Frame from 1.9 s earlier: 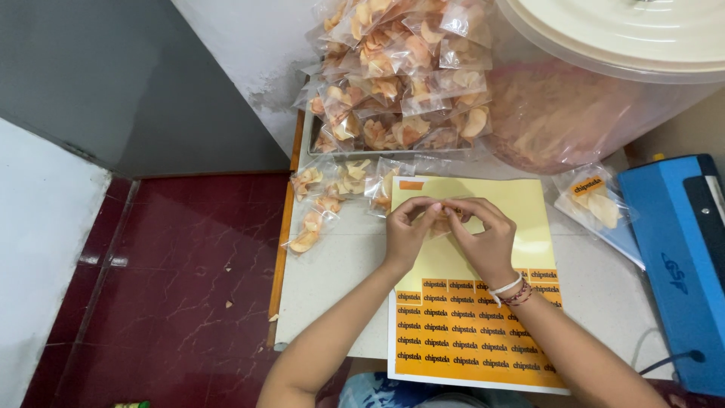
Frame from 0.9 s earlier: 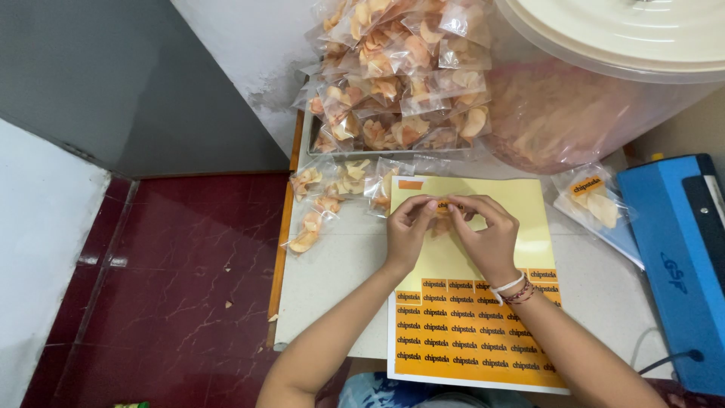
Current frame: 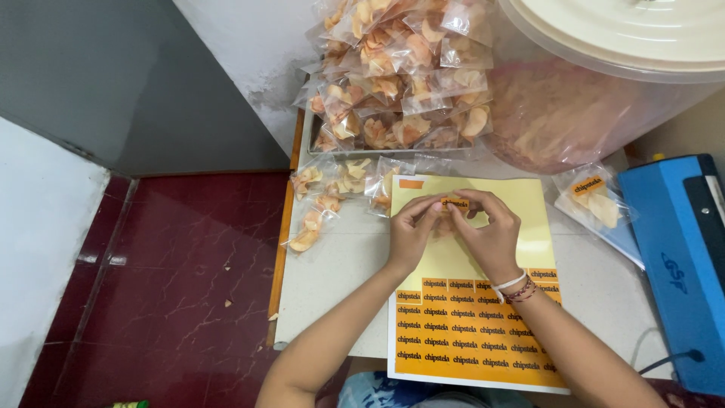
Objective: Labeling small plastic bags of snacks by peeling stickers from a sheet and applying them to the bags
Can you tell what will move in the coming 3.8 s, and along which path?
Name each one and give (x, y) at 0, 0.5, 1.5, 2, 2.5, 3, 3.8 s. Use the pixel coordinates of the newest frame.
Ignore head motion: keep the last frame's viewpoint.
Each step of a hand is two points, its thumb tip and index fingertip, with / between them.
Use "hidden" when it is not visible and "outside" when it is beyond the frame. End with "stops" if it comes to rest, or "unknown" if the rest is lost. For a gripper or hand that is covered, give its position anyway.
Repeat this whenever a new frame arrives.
left hand: (439, 202)/(443, 195) (441, 204)/(444, 195) (443, 204)/(445, 195) (443, 204)/(447, 197) (444, 205)/(448, 198) (443, 208)/(445, 199) (449, 216)/(450, 200)

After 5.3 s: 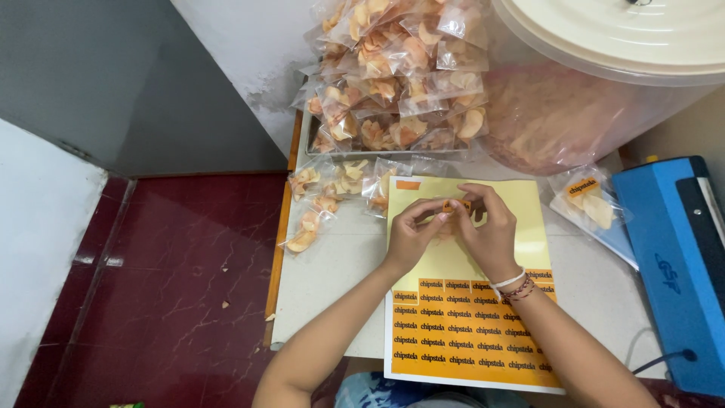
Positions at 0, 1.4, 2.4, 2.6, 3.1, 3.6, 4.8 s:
left hand: (447, 215)/(447, 201) (449, 220)/(448, 199) (446, 216)/(444, 192) (446, 217)/(446, 195) (437, 204)/(443, 198) (434, 205)/(441, 198) (444, 210)/(447, 198)

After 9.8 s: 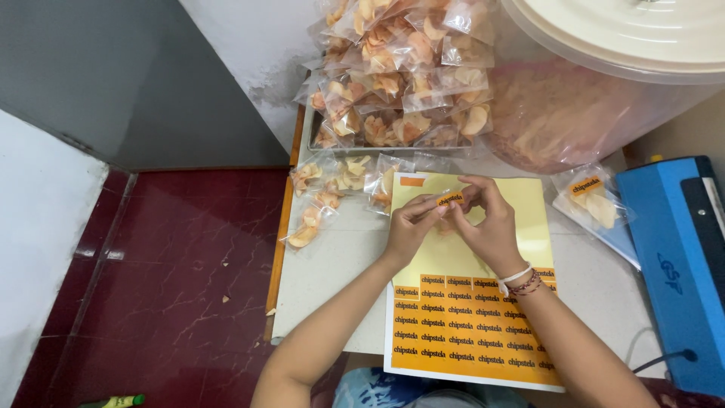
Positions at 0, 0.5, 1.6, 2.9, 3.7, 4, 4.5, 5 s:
left hand: (447, 207)/(448, 196) (445, 208)/(447, 194) (446, 206)/(449, 192) (450, 208)/(449, 201) (452, 215)/(453, 209) (454, 216)/(453, 215) (451, 216)/(450, 208) (461, 214)/(457, 209)
right hand: (455, 203)/(463, 178) (455, 202)/(465, 177) (449, 205)/(454, 192) (452, 205)/(457, 191) (456, 202)/(463, 193) stops

